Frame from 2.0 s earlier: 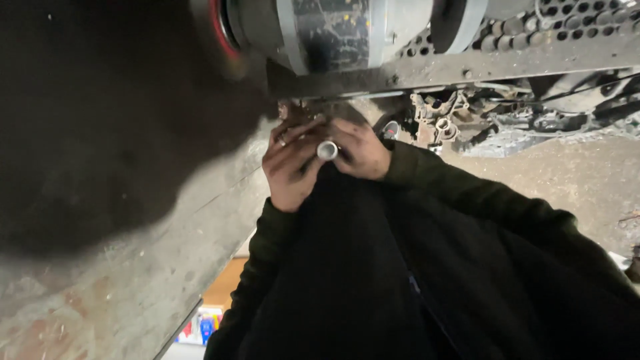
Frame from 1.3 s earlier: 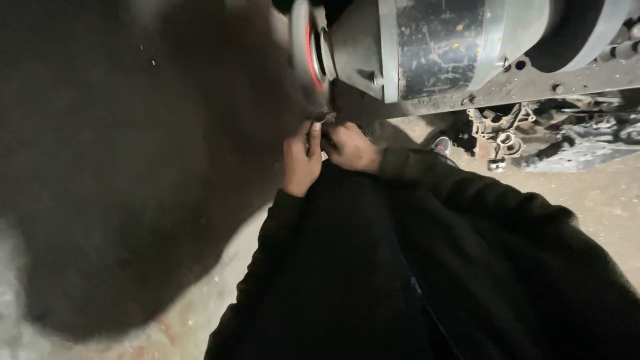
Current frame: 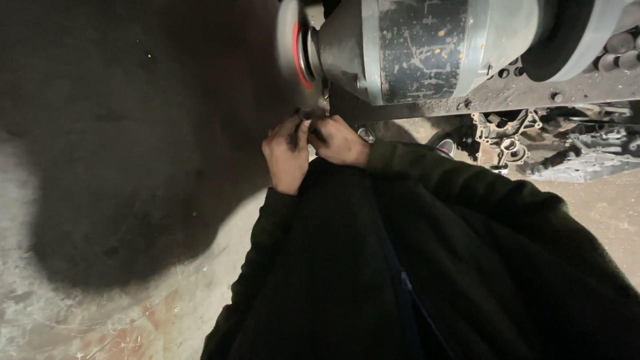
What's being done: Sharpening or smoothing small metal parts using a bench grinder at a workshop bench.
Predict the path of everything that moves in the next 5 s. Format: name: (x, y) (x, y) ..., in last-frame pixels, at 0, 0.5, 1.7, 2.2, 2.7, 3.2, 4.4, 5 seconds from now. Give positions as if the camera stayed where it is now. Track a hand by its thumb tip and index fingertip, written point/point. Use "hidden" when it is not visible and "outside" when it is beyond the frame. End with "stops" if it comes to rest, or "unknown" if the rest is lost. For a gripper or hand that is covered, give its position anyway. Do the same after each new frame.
metal engine valve with round head: (309, 135) (308, 137) (306, 131) (311, 132) (402, 175) (468, 194) (620, 87) (619, 73)
left hand: (307, 120)/(302, 116) (307, 119)/(299, 117) (300, 117)/(297, 115) (306, 120)/(307, 118) (397, 170)/(407, 158) (464, 189)/(485, 181) (391, 168)/(400, 157) (394, 167)/(404, 157)
right hand: (307, 138)/(313, 135) (306, 137)/(305, 130) (302, 138)/(301, 130) (307, 138)/(309, 125) (401, 177)/(410, 165) (463, 193)/(470, 182) (606, 79)/(607, 72) (597, 60)/(613, 53)

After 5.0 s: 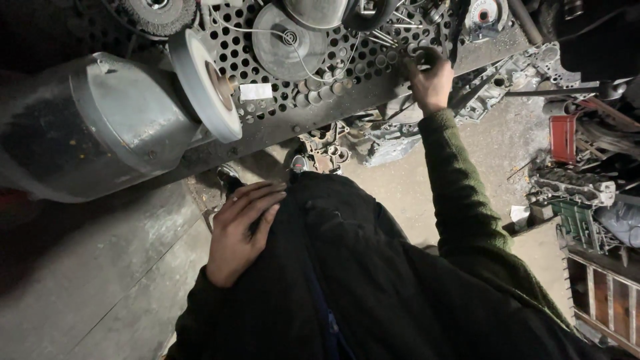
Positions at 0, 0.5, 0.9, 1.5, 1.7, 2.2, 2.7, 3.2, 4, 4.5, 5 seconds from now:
metal engine valve with thin stem: hidden hidden hidden (300, 197) (281, 208) (183, 197) (178, 198) (176, 194) (177, 195) (174, 195) (172, 196)
left hand: (277, 205)/(283, 193) (274, 209)/(278, 194) (276, 213)/(280, 198) (294, 205)/(299, 188) (273, 213)/(276, 201) (173, 200)/(176, 188) (162, 198)/(165, 192) (159, 192)/(161, 189) (160, 192)/(158, 188) stops
right hand: (407, 59)/(415, 51) (392, 32)/(399, 26) (406, 14)/(405, 2) (309, 198)/(300, 188) (291, 199)/(271, 190) (200, 202)/(200, 191) (187, 203)/(183, 198) (187, 202)/(181, 197) (185, 199)/(181, 193) (183, 199)/(178, 193) (176, 202)/(173, 197)

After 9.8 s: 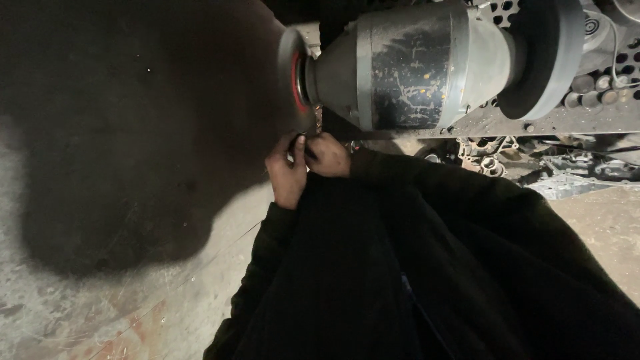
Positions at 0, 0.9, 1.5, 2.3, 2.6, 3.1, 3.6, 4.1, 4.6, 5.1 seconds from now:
metal engine valve with thin stem: (304, 148) (302, 144) (301, 144) (302, 144) (302, 146) (304, 146) (304, 145) (304, 147) (316, 123) (314, 122)
right hand: (304, 160)/(299, 150) (302, 154)/(304, 145) (299, 154)/(300, 146) (300, 155)/(304, 147) (300, 152)/(303, 145) (300, 154)/(298, 144) (304, 153)/(304, 141) (297, 154)/(295, 145) (320, 139)/(326, 124) (324, 126)/(326, 139)

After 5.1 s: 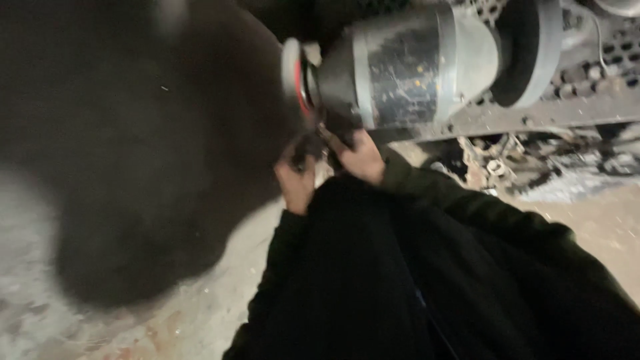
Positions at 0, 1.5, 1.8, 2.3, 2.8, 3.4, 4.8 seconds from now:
right hand: (325, 137)/(328, 150) (329, 134)/(331, 154) (332, 133)/(330, 149) (332, 134)/(335, 153) (330, 133)/(333, 153) (332, 135)/(334, 154) (333, 153)/(330, 153)

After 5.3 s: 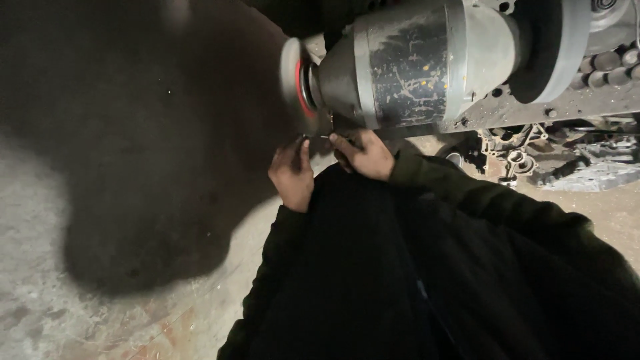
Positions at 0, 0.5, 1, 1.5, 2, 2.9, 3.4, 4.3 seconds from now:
right hand: (332, 140)/(339, 157) (332, 135)/(332, 152) (331, 135)/(330, 153) (329, 132)/(324, 151) (329, 131)/(329, 151) (329, 129)/(326, 152) (328, 128)/(323, 151) (330, 130)/(329, 151)

